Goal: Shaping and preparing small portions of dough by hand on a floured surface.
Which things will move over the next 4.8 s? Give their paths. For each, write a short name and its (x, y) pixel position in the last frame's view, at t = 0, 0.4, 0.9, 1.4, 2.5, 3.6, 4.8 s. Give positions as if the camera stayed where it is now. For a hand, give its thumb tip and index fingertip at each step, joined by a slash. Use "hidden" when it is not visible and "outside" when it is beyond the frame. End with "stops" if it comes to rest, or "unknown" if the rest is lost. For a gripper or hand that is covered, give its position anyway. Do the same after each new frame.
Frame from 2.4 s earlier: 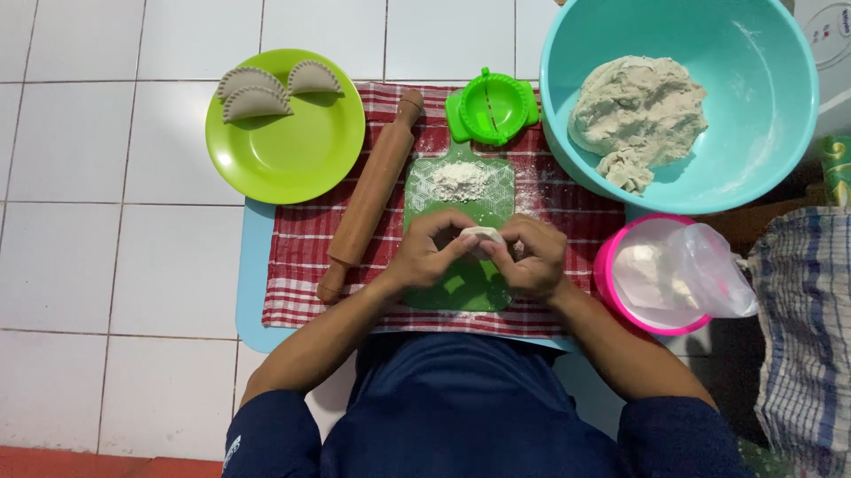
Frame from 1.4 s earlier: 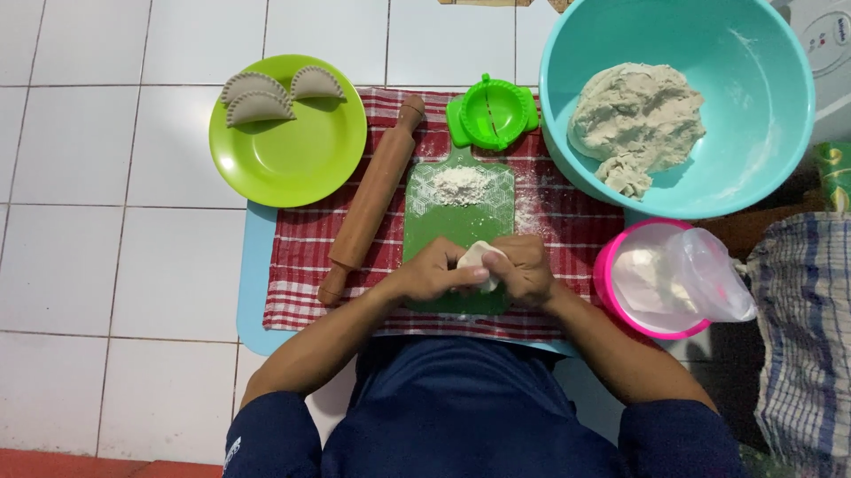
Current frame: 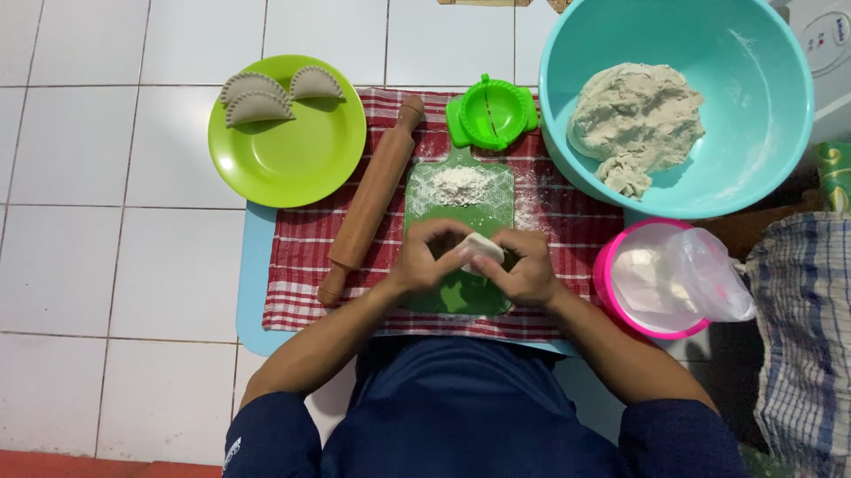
left hand: (474, 249)/(475, 241) (469, 244)/(466, 253) (473, 243)/(456, 280) (475, 241)/(464, 259) (475, 233)/(463, 246) (470, 234)/(474, 232) (475, 256)/(458, 264)
right hand: (471, 256)/(483, 259) (475, 253)/(481, 266) (483, 244)/(487, 262) (485, 244)/(499, 273) (468, 256)/(486, 258) (482, 245)/(477, 252) (472, 269)/(478, 273)

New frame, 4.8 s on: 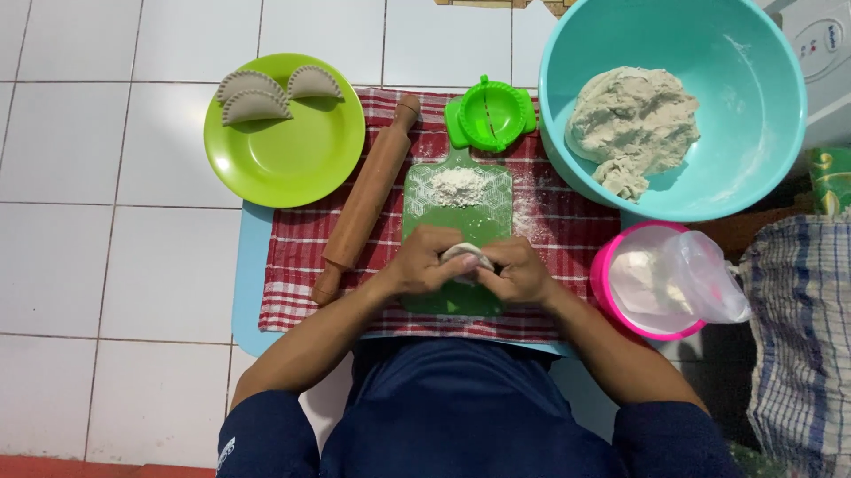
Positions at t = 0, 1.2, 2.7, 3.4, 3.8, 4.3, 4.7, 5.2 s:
small piece of white dough: (467, 260) (476, 248) (477, 259) (480, 231) (476, 246) (484, 242) (479, 245) (478, 236)
left hand: (475, 257)/(457, 265) (472, 246)/(450, 283) (474, 243)/(471, 243) (468, 231)/(468, 222) (468, 224)/(470, 224) (477, 241)/(476, 223) (472, 237)/(468, 234) (469, 237)/(461, 241)
right hand: (471, 270)/(477, 274) (472, 262)/(484, 283) (479, 240)/(484, 256) (487, 222)/(483, 229) (477, 235)/(477, 241) (482, 228)/(482, 234) (477, 229)/(478, 235) (490, 228)/(482, 231)

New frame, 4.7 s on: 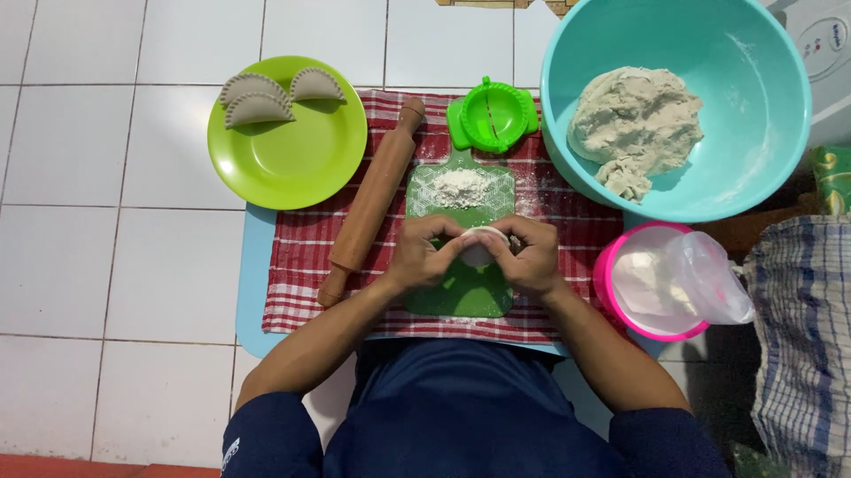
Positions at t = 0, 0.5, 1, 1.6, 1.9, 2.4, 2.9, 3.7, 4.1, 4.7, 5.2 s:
small piece of white dough: (481, 246) (480, 237) (474, 259) (477, 261) (478, 250) (480, 254) (479, 254) (473, 267) (476, 246) stops
left hand: (474, 238)/(470, 235) (471, 238)/(463, 242) (477, 259)/(459, 285) (473, 255)/(451, 280) (469, 238)/(457, 257) (482, 254)/(458, 280) (469, 234)/(454, 275) (475, 241)/(453, 278) (471, 230)/(473, 232) (472, 244)/(468, 238) (476, 258)/(466, 271)
right hand: (479, 230)/(480, 236) (491, 229)/(484, 232) (476, 250)/(496, 279) (471, 268)/(491, 280) (468, 254)/(481, 264) (480, 243)/(492, 258) (476, 248)/(490, 271) (474, 248)/(488, 273) (471, 249)/(480, 250) (473, 245)/(481, 252) (480, 247)/(491, 270)

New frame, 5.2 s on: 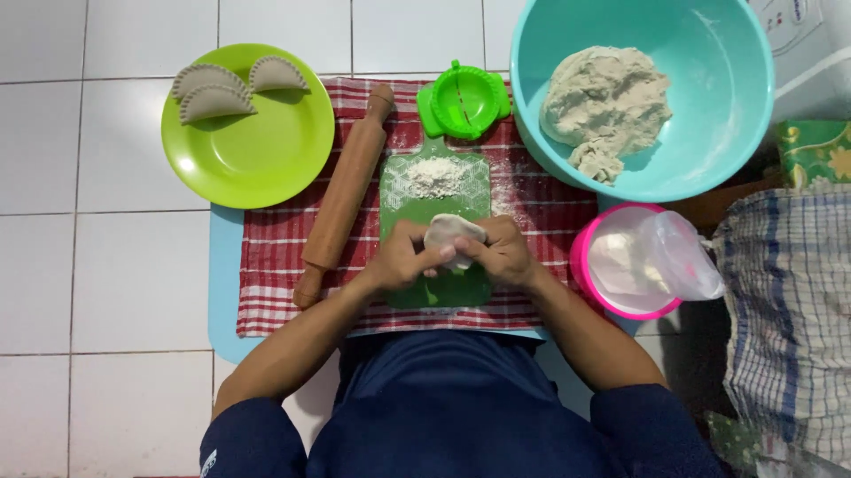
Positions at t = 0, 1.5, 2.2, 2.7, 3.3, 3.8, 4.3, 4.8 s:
left hand: (454, 251)/(444, 264) (445, 220)/(442, 236) (451, 231)/(442, 231) stops
right hand: (457, 239)/(470, 261) (454, 231)/(461, 230) (461, 233)/(461, 232) (461, 229)/(454, 232) (459, 233)/(454, 237) (458, 232)/(452, 237) (459, 232)/(454, 236) (459, 230)/(452, 226)

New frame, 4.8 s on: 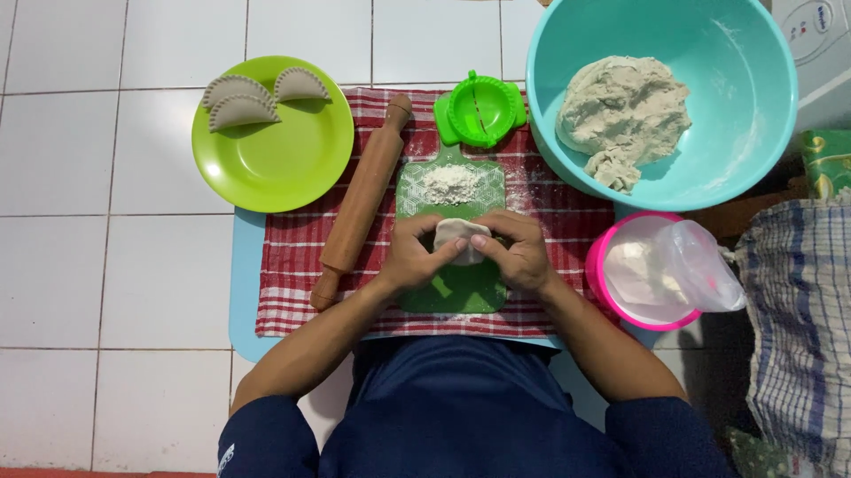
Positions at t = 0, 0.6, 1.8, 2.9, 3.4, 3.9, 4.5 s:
small piece of white dough: (461, 240) (463, 240) (467, 228) (469, 223) (469, 219) (475, 210) (446, 249)
left hand: (464, 238)/(453, 242) (467, 242)/(461, 239) (463, 222)/(462, 207) (459, 226)/(454, 207) (466, 230)/(461, 213) (474, 273)/(469, 207) (476, 266)/(473, 246)
right hand: (472, 235)/(465, 231) (477, 230)/(474, 233) (486, 228)/(470, 208) (470, 223)/(471, 206) (474, 224)/(477, 204) (479, 238)/(487, 197) (453, 261)/(444, 224)

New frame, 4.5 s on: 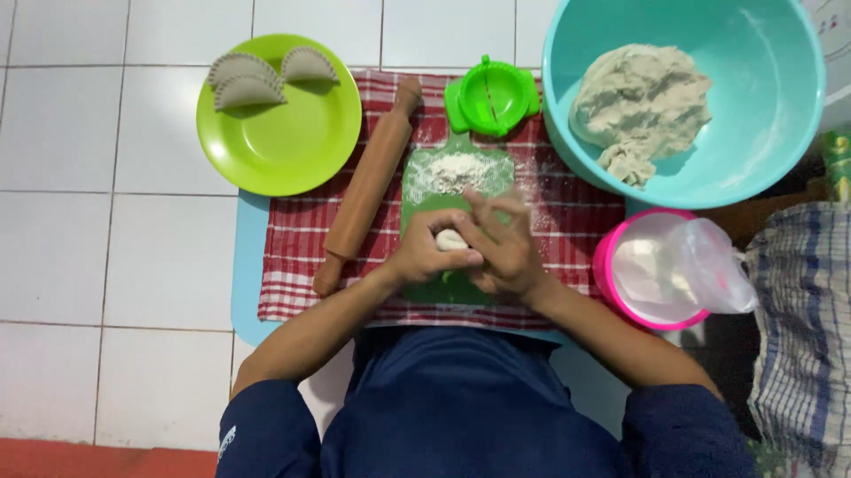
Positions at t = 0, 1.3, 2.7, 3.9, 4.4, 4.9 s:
small piece of white dough: (451, 242) (462, 244) (461, 247) (460, 238) (462, 244) (468, 260)
left hand: (481, 260)/(479, 239) (441, 250)/(479, 193) (483, 269)/(485, 214) (473, 257)/(473, 208) (473, 248)/(474, 227) (460, 252)/(458, 245)
right hand: (458, 254)/(450, 216) (458, 252)/(469, 231) (459, 263)/(454, 232) (461, 255)/(459, 221) (452, 250)/(459, 228) (444, 257)/(454, 243)

